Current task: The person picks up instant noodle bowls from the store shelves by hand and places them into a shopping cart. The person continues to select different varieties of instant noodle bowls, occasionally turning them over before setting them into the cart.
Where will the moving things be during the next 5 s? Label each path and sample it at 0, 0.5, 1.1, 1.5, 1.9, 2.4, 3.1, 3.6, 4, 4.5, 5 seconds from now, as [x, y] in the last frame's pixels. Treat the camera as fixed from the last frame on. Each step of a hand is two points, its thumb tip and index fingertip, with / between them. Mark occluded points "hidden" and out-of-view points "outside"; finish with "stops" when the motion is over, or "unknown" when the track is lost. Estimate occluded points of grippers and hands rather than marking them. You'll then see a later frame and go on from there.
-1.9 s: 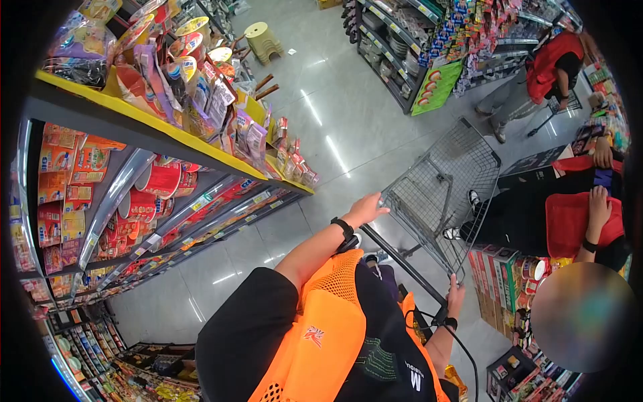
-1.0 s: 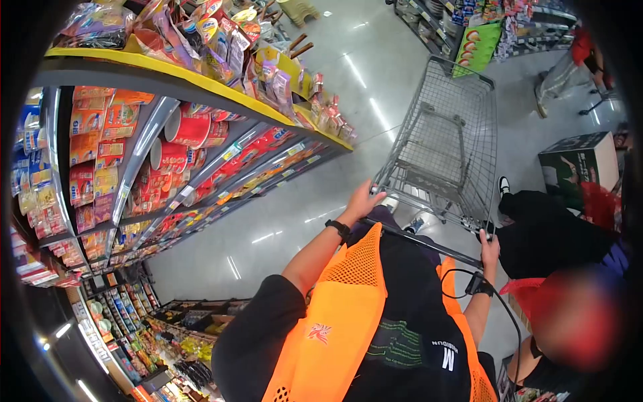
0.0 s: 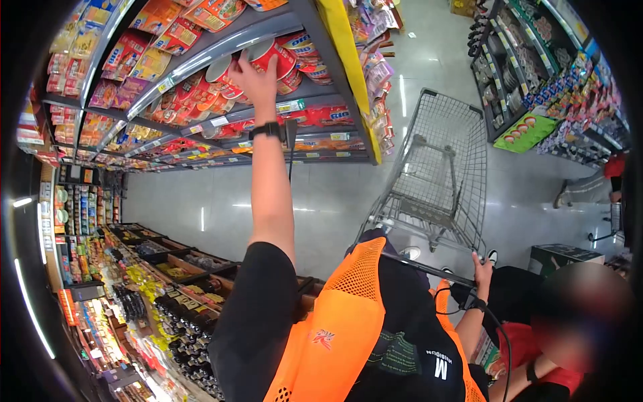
metal shopping cart: [434, 176] [438, 177] [440, 182] [444, 190] [438, 185] [429, 188] [418, 181] stops
red BIG noodle bowl: [271, 57] [259, 63] [415, 184] [404, 178] [416, 187] [406, 188] stops
red BIG noodle bowl: hidden hidden hidden hidden hidden hidden [274, 68] [271, 69] [378, 188] [434, 201] [427, 198]
left hand: [276, 58]/[246, 52] [280, 55]/[235, 61] [426, 185]/[417, 142] [420, 189]/[426, 183] [424, 205]/[424, 203] [348, 161]/[349, 153] [285, 29]/[286, 21] [260, 71]/[263, 60] [318, 193]/[326, 173] [326, 198]/[331, 195] [326, 229]/[326, 229]
right hand: [474, 254]/[486, 258] [471, 256]/[479, 259] [470, 256]/[479, 263] [471, 255]/[479, 264] [469, 256]/[475, 264] [466, 265]/[477, 263] [278, 101]/[296, 74] [264, 82]/[298, 66] [378, 187]/[390, 187] [439, 195]/[445, 199] [436, 192]/[443, 193]

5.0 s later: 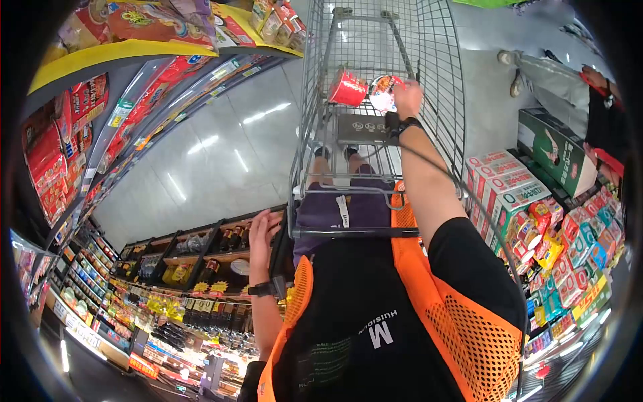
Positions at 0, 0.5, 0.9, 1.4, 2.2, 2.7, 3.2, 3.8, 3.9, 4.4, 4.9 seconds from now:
metal shopping cart: [374, 106] [372, 107] [369, 113] [372, 116] [386, 115] [347, 154] [274, 181] [242, 195] stops
red BIG noodle bowl: [348, 88] [342, 88] [244, 150] stops
red BIG noodle bowl: [386, 93] [393, 96] [397, 94] [378, 94] [366, 110] [366, 110] [366, 110] [366, 110] [366, 110] hidden hidden
red BIG noodle bowl: [47, 157] [47, 157] [47, 157] [47, 157] [47, 157] [47, 157] [47, 157] [47, 157] [47, 157] [43, 166] [143, 251]
left hand: [265, 219]/[267, 210] [297, 211]/[295, 194] [297, 211]/[297, 198] [297, 213]/[298, 199] [299, 222]/[299, 203] [258, 225]/[258, 212] [213, 222]/[215, 211] [173, 219]/[174, 206] [137, 215]/[130, 201] [58, 200]/[42, 183] [124, 229]/[143, 224]
right hand: [396, 85]/[406, 82] [347, 81]/[358, 76] [375, 85]/[376, 74] [380, 92]/[386, 84] [395, 243]/[404, 235] [328, 265]/[354, 256] [268, 272]/[292, 265] [240, 262]/[247, 260] [209, 260]/[218, 254] [43, 196]/[37, 166] [141, 295]/[137, 271]

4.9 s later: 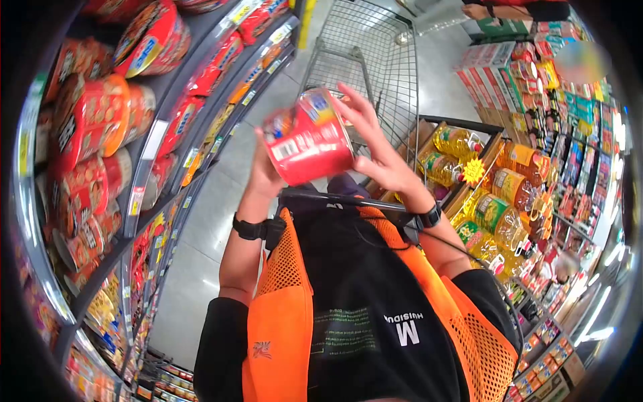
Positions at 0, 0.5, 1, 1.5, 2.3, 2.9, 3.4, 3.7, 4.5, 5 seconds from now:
metal shopping cart: [360, 90] [360, 90] [360, 90] [360, 90] [360, 90] [360, 90] [360, 90] [360, 90] [360, 90] [392, 98]
red BIG noodle bowl: [307, 139] [371, 114] [353, 112] stops
red BIG noodle bowl: [153, 40] [153, 40] [153, 40] [153, 40] [161, 38] [340, 102] [322, 98] stops
left hand: [260, 128]/[291, 112] [362, 88]/[364, 91] [351, 120]/[355, 114] [196, 100]/[181, 85] [137, 68]/[127, 70] [338, 102]/[325, 91] [326, 100]/[304, 103] [348, 109]/[351, 106] [325, 173]/[331, 157] [295, 160]/[305, 144]
right hand: [355, 162]/[344, 98] [387, 114]/[388, 105] [358, 117]/[366, 106] [298, 47]/[290, 39] [161, 46]/[186, 13] [346, 99]/[350, 83] [328, 90]/[330, 82] [325, 94]/[327, 85] [381, 127]/[378, 123] [430, 163]/[439, 159]

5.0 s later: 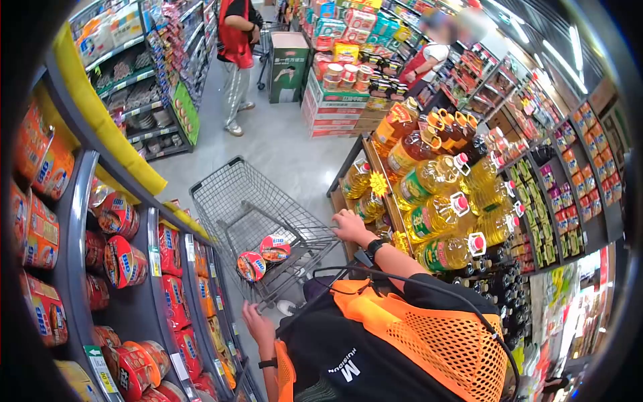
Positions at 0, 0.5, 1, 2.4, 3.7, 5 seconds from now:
metal shopping cart: [266, 231] [271, 232] [252, 247] [254, 236] [274, 228] [267, 245]
red BIG noodle bowl: [125, 261] [125, 261] [125, 261] [157, 275] [272, 228] [281, 242]
left hand: [261, 317]/[256, 305] [255, 321]/[251, 309] [251, 319]/[237, 305] [156, 289]/[139, 289] [272, 224]/[258, 207] [272, 229]/[269, 227]
right hand: [332, 231]/[335, 220] [341, 237]/[346, 240] [340, 236]/[345, 237] [165, 274]/[157, 242] [347, 247]/[344, 243] [347, 253]/[341, 248]

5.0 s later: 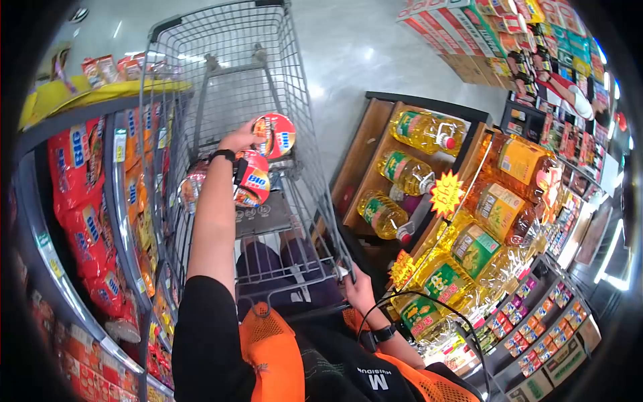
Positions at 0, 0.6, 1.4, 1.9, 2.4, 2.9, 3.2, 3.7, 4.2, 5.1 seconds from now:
metal shopping cart: [246, 156] [246, 147] [225, 184] stops
red BIG noodle bowl: hidden hidden hidden hidden [253, 198] [275, 127] [269, 129] [286, 130] [287, 119] [287, 119]
left hand: [266, 138]/[266, 124] [230, 193]/[233, 169] unknown

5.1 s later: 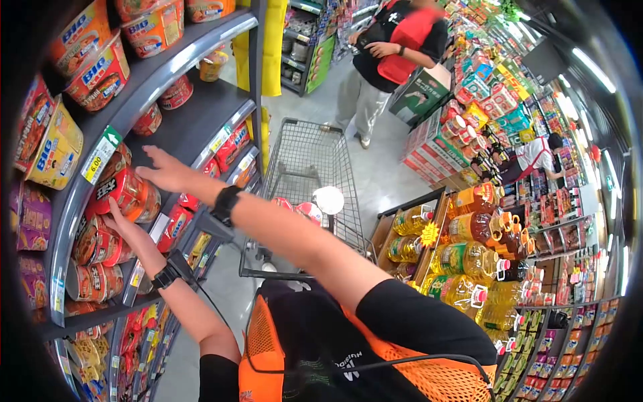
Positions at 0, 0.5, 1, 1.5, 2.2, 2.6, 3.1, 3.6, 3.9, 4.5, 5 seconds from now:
metal shopping cart: [311, 191] [311, 191] [311, 191] [311, 191] [311, 191] [312, 189] [305, 199] [303, 218] [289, 224] stops
red noodle bowl with black lettering: [119, 194] [185, 221] [307, 204] [295, 192] [296, 197] [296, 197] [296, 197] [296, 197] [296, 197] hidden hidden
orange-lidded noodle bowl: [144, 201] [144, 201] [144, 201] [144, 201] [144, 201] [144, 201] [144, 201] [144, 201] [144, 201] [138, 195] [125, 202]
left hand: [111, 199]/[106, 203] [174, 237]/[148, 232] [290, 199]/[283, 187] [292, 188]/[281, 178] [283, 227]/[283, 215] [266, 249]/[270, 233] [252, 254]/[246, 240] [250, 263]/[241, 245] [217, 283]/[210, 269] [232, 336]/[231, 332] [225, 333]/[227, 329]
right hand: [139, 170]/[146, 150] [188, 216]/[190, 189] [313, 193]/[314, 188] [300, 177]/[302, 170] [361, 208]/[363, 203] [361, 252]/[375, 244] [356, 258]/[366, 256] [356, 265]/[365, 263] [349, 252]/[354, 238] [136, 197]/[153, 187] [127, 206]/[140, 192]

